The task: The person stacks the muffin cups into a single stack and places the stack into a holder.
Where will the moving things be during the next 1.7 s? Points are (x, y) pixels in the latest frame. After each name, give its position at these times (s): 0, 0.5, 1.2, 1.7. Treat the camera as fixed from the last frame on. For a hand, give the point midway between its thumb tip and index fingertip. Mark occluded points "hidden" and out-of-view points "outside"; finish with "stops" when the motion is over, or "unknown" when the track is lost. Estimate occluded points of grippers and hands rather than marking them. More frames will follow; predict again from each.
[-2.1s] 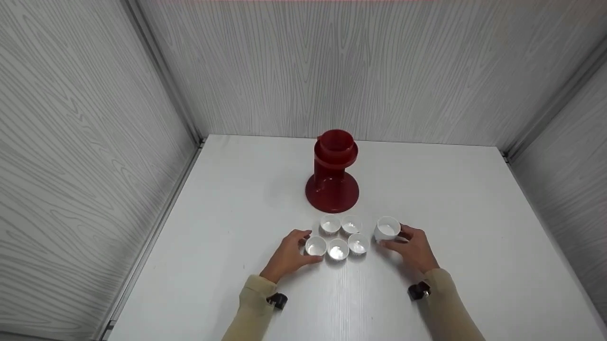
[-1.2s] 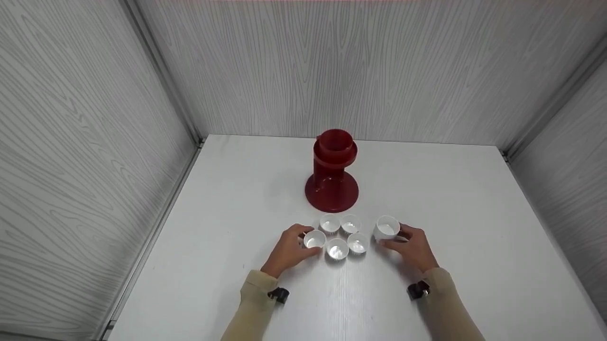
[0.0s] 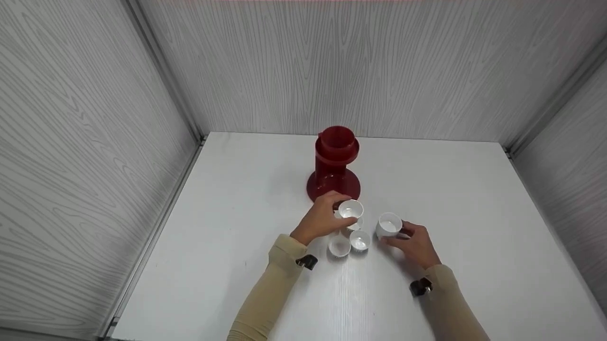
small white muffin cup: (351, 210) (369, 205) (389, 211) (392, 218)
left hand: (351, 206) (369, 201) (388, 204) (391, 213)

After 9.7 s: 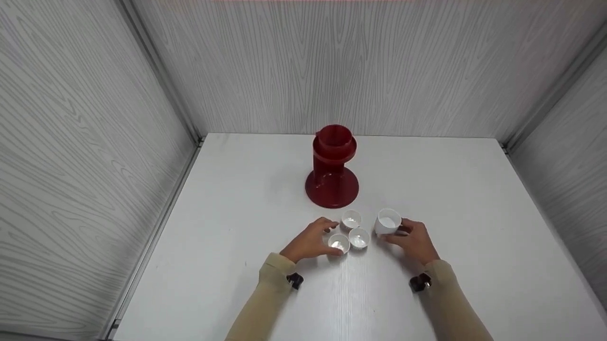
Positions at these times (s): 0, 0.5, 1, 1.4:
small white muffin cup: (339, 243) (338, 242) (332, 237) (342, 216)
left hand: (337, 234) (336, 237) (333, 232) (341, 212)

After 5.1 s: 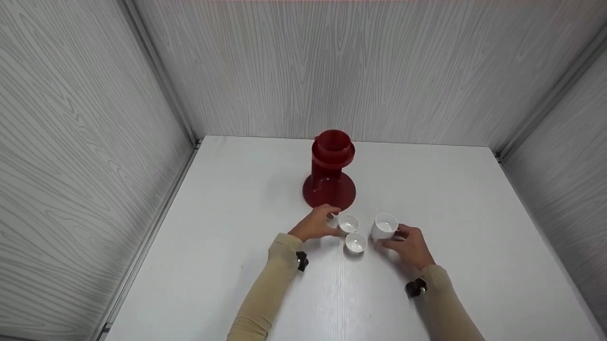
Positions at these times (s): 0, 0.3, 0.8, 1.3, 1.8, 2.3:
small white muffin cup: (348, 224) (348, 224) (349, 224) (347, 222) (345, 222) (352, 208)
left hand: (339, 217) (340, 220) (344, 220) (343, 218) (343, 216) (350, 204)

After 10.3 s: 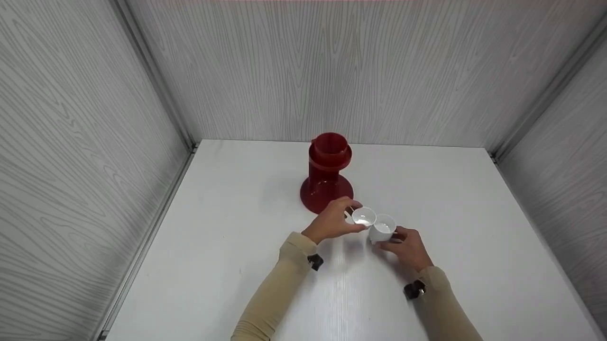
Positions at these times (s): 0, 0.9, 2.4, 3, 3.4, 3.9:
small white muffin cup: (363, 218) (380, 219) (383, 225) stops
left hand: (360, 213) (376, 214) (380, 219) (379, 220) (375, 218) (372, 222)

